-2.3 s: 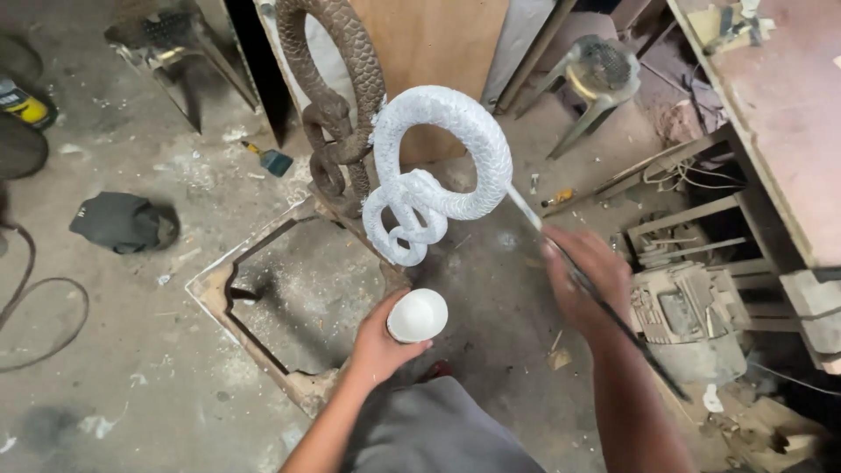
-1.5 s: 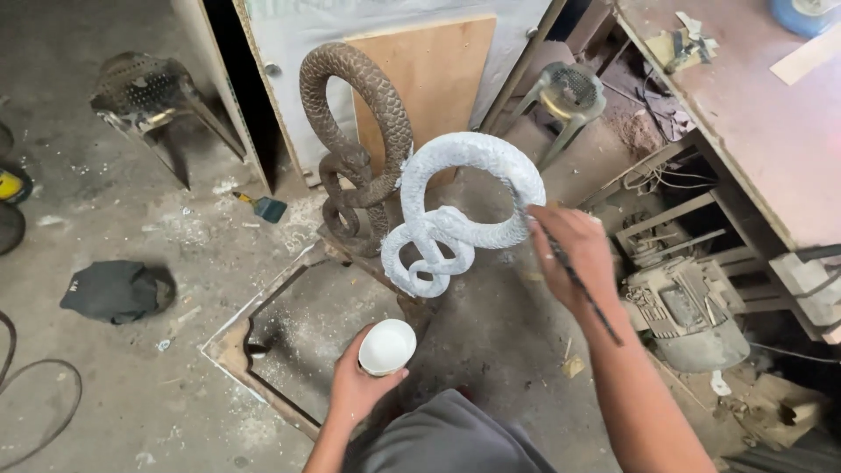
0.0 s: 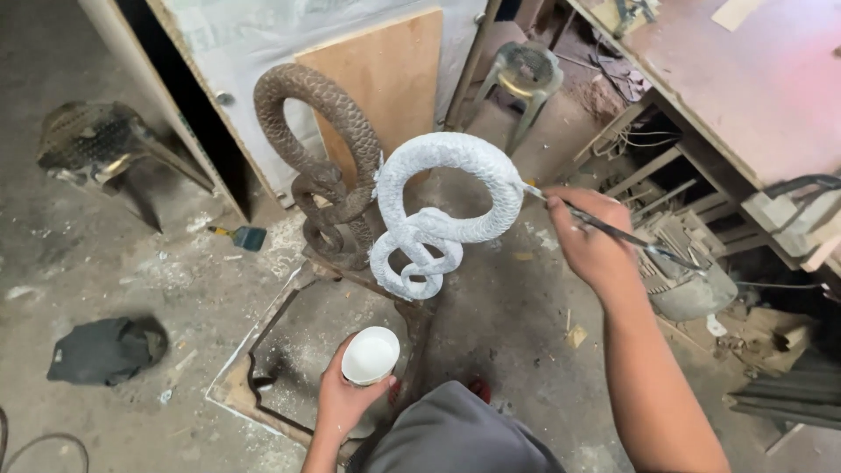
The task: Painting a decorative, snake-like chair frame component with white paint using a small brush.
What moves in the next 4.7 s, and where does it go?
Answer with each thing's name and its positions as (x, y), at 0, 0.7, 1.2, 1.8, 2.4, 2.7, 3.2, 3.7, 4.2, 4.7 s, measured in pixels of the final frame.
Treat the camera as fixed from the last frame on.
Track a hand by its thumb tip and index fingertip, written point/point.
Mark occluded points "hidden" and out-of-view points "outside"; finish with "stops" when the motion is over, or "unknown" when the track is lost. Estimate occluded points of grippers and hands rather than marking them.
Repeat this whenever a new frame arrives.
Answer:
white paint cup: (369, 357) (383, 351) (386, 353) (392, 348) (392, 350) (393, 352) (388, 358) (363, 361) (393, 370) (409, 364)
long thin paintbrush: (607, 227) (571, 251) (564, 277) (578, 278) (572, 292) (542, 300) (541, 310) (634, 358) (644, 360) (654, 357)
left hand: (391, 379)/(361, 338) (403, 373)/(374, 332) (405, 376)/(378, 334) (410, 371)/(384, 326) (412, 374)/(388, 329) (413, 375)/(390, 330) (410, 382)/(383, 337) (390, 383)/(359, 336) (416, 387)/(386, 342) (434, 379)/(402, 338)
right hand: (552, 198)/(543, 197) (530, 220)/(523, 213) (531, 235)/(522, 225) (542, 242)/(537, 233) (540, 257)/(536, 249) (524, 261)/(514, 250) (530, 283)/(522, 269) (623, 334)/(613, 326) (635, 344)/(628, 341) (645, 342)/(636, 339)

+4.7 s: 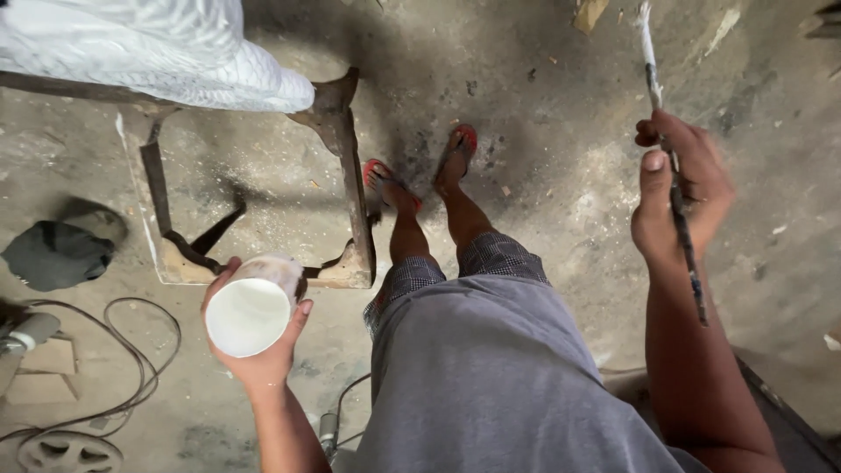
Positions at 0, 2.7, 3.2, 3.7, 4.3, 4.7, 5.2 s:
white paint cup: (254, 309) hidden hidden (165, 405) (107, 397) (69, 405) (26, 420)
long thin paintbrush: (671, 168) (192, 156) (177, 236) (434, 274) (311, 384) outside outside
right hand: (656, 152)/(646, 119) (67, 131)/(22, 51) (42, 227)/(30, 159) (382, 264)/(382, 237) (267, 366)/(270, 351) outside outside

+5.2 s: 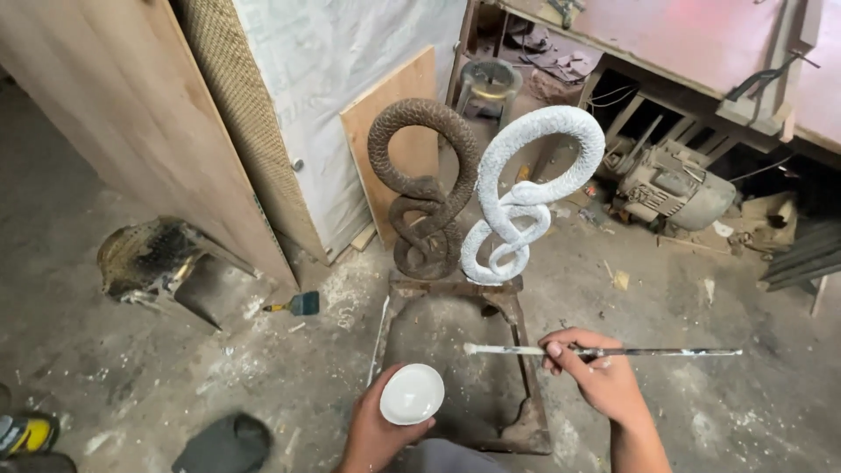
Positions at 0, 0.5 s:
white paint cup: (411, 395) (313, 364)
long thin paintbrush: (602, 351) (447, 375)
left hand: (430, 420)/(401, 366) (321, 395)/(314, 337)
right hand: (548, 345)/(539, 350) (387, 354)/(386, 357)

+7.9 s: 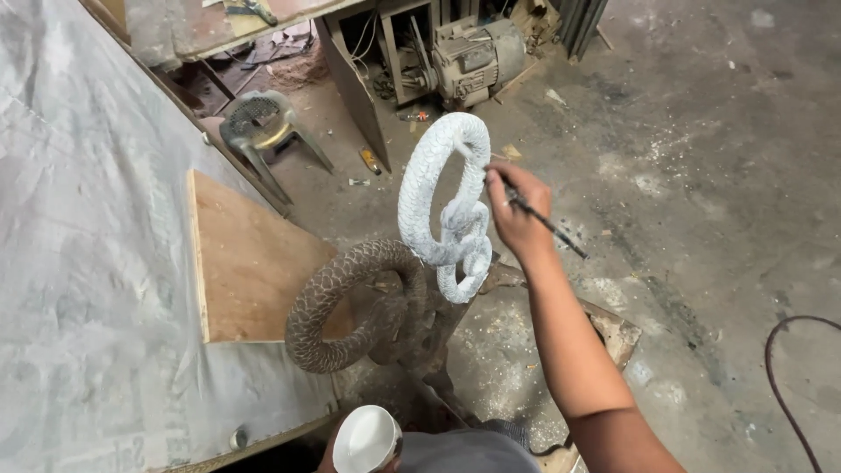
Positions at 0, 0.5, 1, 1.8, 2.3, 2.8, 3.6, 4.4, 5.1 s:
white paint cup: hidden (375, 437) (376, 422) (371, 414) (370, 414) (371, 411) stops
long thin paintbrush: (520, 202) (519, 226) (515, 218) (497, 235) (515, 211) (493, 235) (474, 245) (459, 256) (468, 254)
right hand: (489, 175)/(482, 169) (483, 205)/(472, 200) (485, 194)/(475, 192) (466, 210)/(459, 204) (479, 187)/(471, 186) (467, 213)/(455, 204) (453, 224)/(441, 209) (438, 236)/(431, 223) (448, 233)/(437, 221)

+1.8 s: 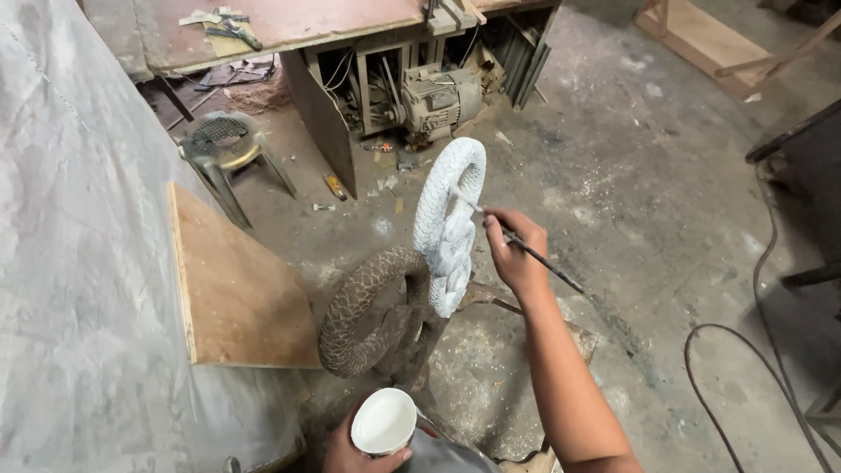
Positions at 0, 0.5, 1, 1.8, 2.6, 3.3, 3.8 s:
white paint cup: (384, 424) (382, 425) (384, 422) (386, 419) (383, 416) (380, 418) (394, 402)
long thin paintbrush: (518, 240) (529, 221) (513, 241) (495, 250) (478, 261) (487, 259) (592, 282)
left hand: (407, 451)/(380, 398) (406, 454)/(379, 399) (407, 450)/(382, 396) (409, 445)/(384, 393) (405, 443)/(380, 388) (403, 444)/(379, 392) (413, 430)/(391, 373)
right hand: (490, 219)/(482, 214) (498, 200)/(488, 200) (491, 222)/(478, 214) (475, 232)/(464, 219) (458, 244)/(451, 232) (468, 240)/(458, 230) (548, 265)/(541, 254)

